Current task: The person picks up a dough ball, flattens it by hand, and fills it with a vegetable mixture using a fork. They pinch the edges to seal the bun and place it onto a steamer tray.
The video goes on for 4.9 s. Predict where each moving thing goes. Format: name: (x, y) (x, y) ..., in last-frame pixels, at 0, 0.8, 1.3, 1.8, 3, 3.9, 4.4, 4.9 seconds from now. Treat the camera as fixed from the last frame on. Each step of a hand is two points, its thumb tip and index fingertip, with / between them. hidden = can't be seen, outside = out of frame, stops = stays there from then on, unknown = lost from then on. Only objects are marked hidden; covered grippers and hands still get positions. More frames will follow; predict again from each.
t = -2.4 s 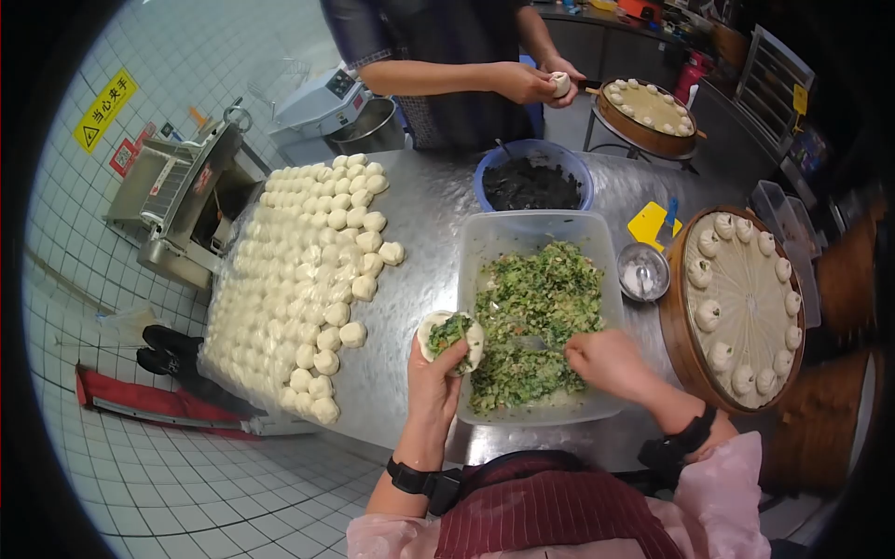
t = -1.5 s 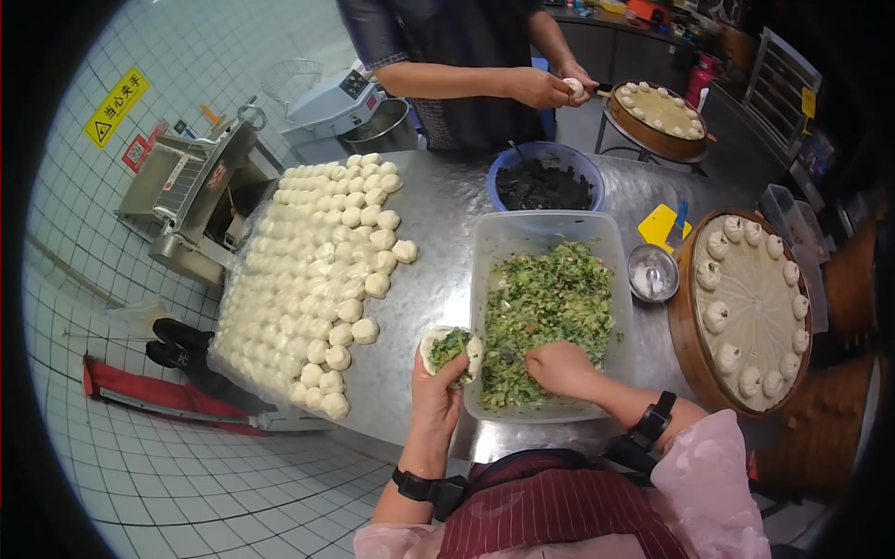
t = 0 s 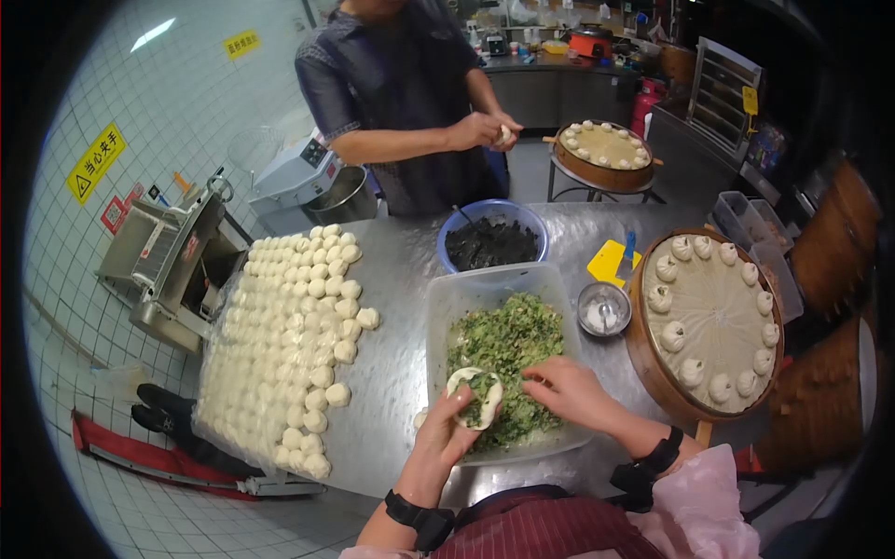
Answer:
dough wrapper made into a vegetable bun: (474, 397) (492, 414) (499, 419) (499, 426) (493, 419) stops
left hand: (471, 391)/(472, 368) (500, 415)/(498, 386) (500, 407)/(508, 394) (497, 415)/(504, 391) (487, 402)/(500, 392) (493, 412)/(506, 393) (488, 407)/(496, 380) (494, 416)/(503, 392)
right hand: (529, 391)/(532, 380) (512, 401)/(508, 397) (516, 399)/(514, 392) (512, 408)/(511, 399) (508, 411)/(511, 400) (505, 403)/(505, 392) stops

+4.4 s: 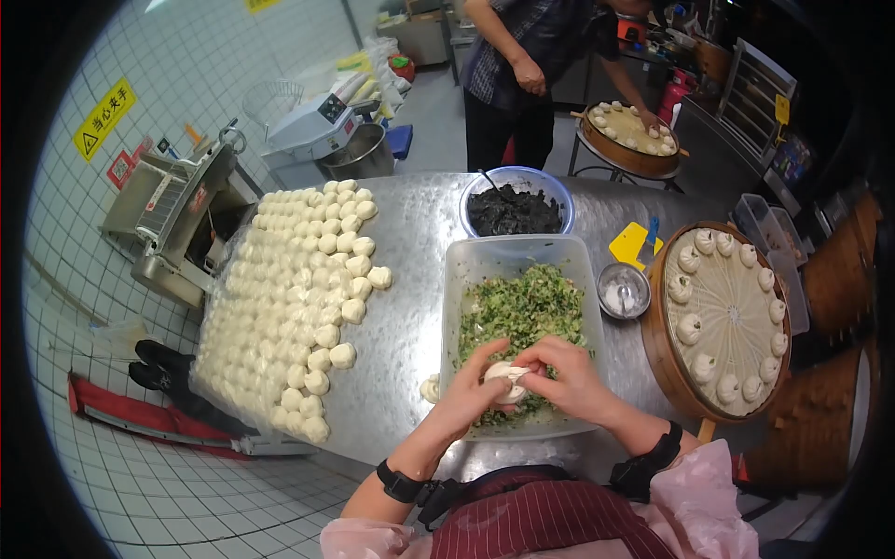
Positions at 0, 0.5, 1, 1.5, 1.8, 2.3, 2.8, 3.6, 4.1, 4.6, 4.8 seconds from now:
dough wrapper made into a vegetable bun: (506, 383) (509, 388) (511, 389) (501, 398) (508, 395) (504, 392) (506, 402) (501, 406) (463, 409) (418, 384) (405, 378)
left hand: (506, 381)/(516, 353) (510, 391)/(521, 366) (510, 386)/(526, 368) (485, 338)/(509, 380) (483, 355)/(519, 373) (471, 336)/(513, 358) (491, 342)/(519, 385) (494, 343)/(524, 385) (466, 349)/(495, 387) (421, 334)/(451, 369) (383, 333)/(426, 355)
right hand: (524, 378)/(523, 365) (522, 380)/(521, 369) (520, 386)/(518, 376) (520, 394)/(516, 382) (530, 394)/(525, 383) (525, 392)/(522, 383) (520, 399)/(516, 387) (517, 411)/(511, 398) (471, 408)/(460, 393) (413, 379)/(415, 365) (476, 368)/(478, 356)

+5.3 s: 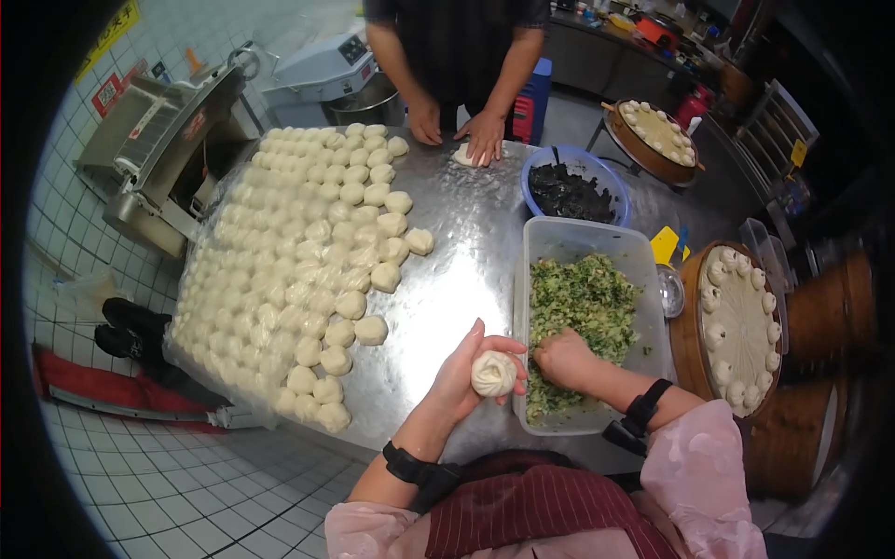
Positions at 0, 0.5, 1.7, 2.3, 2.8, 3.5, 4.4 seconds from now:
dough wrapper made into a vegetable bun: (492, 373) (548, 373) (744, 331) (739, 294) stops
dough ball made into a vegetable bun: (371, 330) (371, 330) (371, 330) (371, 330) (371, 330) (365, 355) (406, 419)
left hand: (473, 321)/(522, 350) (529, 326)/(560, 353) (693, 326)/(687, 342) (508, 349)/(503, 339) (380, 418)/(387, 415) (367, 403)/(358, 386) (380, 408)/(376, 409)
right hand: (544, 363)/(547, 363) (609, 375)/(608, 364) (735, 341)/(738, 316) (758, 284)/(766, 274) (655, 265)/(645, 247) (363, 359)/(370, 348) (404, 426)/(394, 398)

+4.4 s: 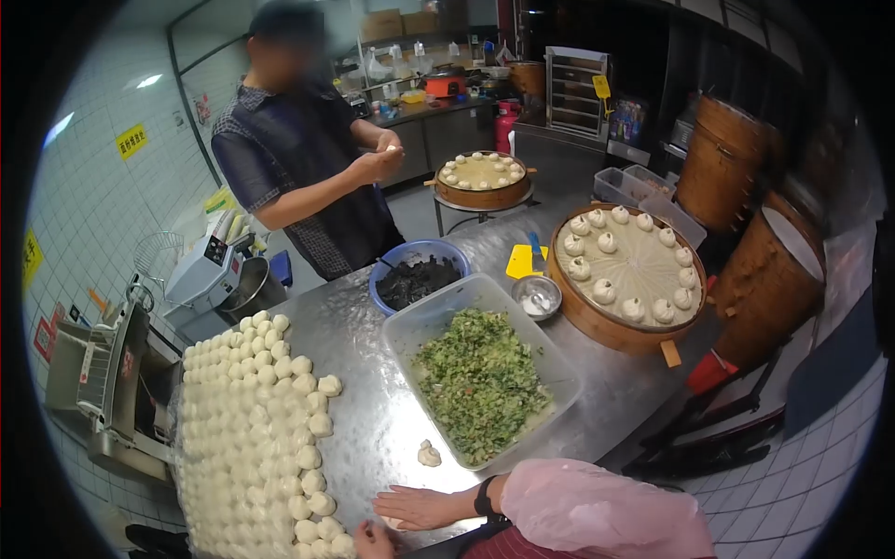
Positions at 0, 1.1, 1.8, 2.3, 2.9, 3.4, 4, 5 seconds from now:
dough ball made into a vegetable bun: (396, 518) (386, 533) (446, 415) (451, 407) (458, 400) (421, 409) (417, 414) (474, 396)
metal fork: hidden hidden hidden hidden (509, 369) (505, 366) (503, 403) hidden
left hand: (379, 523)/(379, 526) (339, 524)/(367, 513) (442, 406)/(445, 396) (443, 399)/(444, 393) (441, 385)/(447, 378) (438, 405)/(409, 398) (433, 409)/(405, 401) (467, 388)/(459, 372)
right hand: (397, 524)/(375, 506) (383, 523)/(380, 516) (535, 354)/(534, 352) (514, 353)/(517, 352) (536, 360)/(528, 365) (529, 362)/(527, 360) (519, 391)/(516, 401) (529, 386)/(528, 382)

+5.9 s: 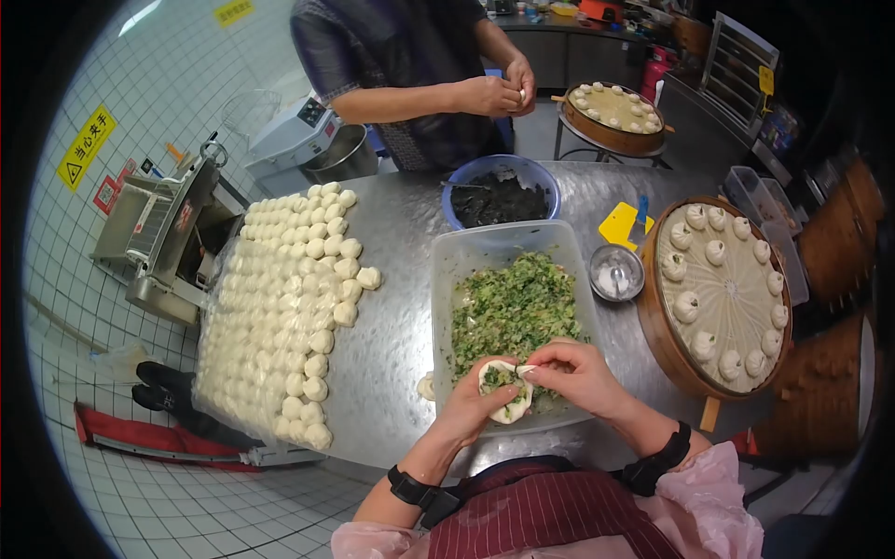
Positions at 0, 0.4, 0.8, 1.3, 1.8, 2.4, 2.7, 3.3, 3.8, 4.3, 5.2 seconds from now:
dough ball made into a vegetable bun: (505, 390) (511, 397) (509, 407) (519, 393) (512, 374) (505, 378) (507, 379) (503, 370) (503, 369) (503, 368) (497, 392)
left hand: (517, 390)/(514, 359) (516, 386)/(525, 369) (510, 397)/(518, 382) (509, 374)/(511, 360) (509, 371)/(514, 351) (500, 368)/(511, 347) (508, 377)/(516, 354) (492, 362)/(499, 337) (493, 365)/(501, 335) (495, 370)/(503, 342) (479, 331)/(507, 374)
right hand: (529, 375)/(527, 366) (526, 385)/(524, 375) (517, 391)/(512, 373) (535, 385)/(535, 378) (530, 369)/(532, 359) (534, 377)/(531, 364) (529, 372)/(527, 362) (531, 367)/(529, 357) (529, 364)/(530, 356) (526, 365)/(524, 354) (517, 390)/(514, 380)

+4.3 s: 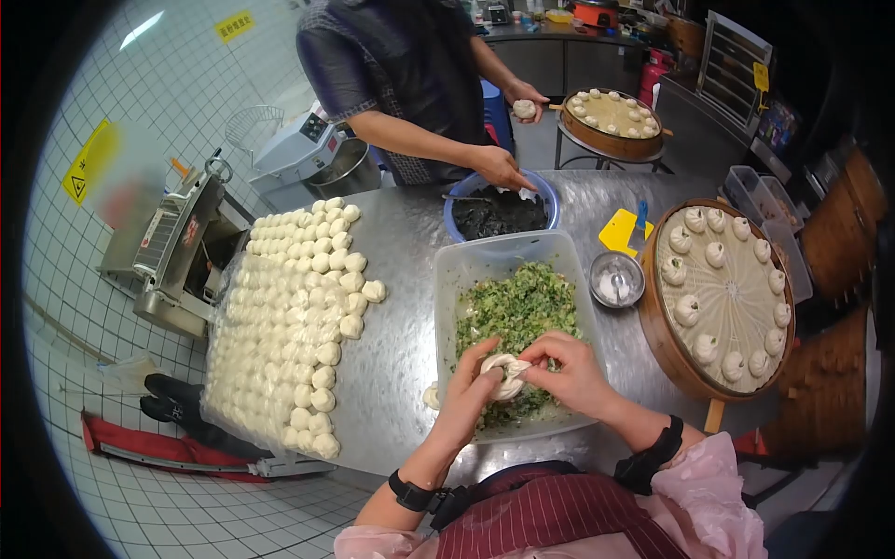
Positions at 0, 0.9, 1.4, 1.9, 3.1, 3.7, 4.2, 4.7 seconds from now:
dough ball made into a vegetable bun: (503, 376) (498, 400) (502, 388) (496, 387) (493, 402) (442, 389) (430, 394) (442, 378)
left hand: (496, 378)/(504, 350) (479, 340)/(508, 382) (470, 342)/(513, 361) (466, 341)/(507, 353) (483, 340)/(520, 379) (415, 344)/(463, 363) (406, 350)/(450, 367) (424, 338)/(460, 356)
right hand: (525, 373)/(523, 361) (517, 397)/(514, 387) (524, 389)/(523, 378) (520, 386)/(513, 374) (508, 400)/(501, 387) (487, 331)/(489, 318) (526, 341)/(527, 337) (507, 326)/(509, 325)

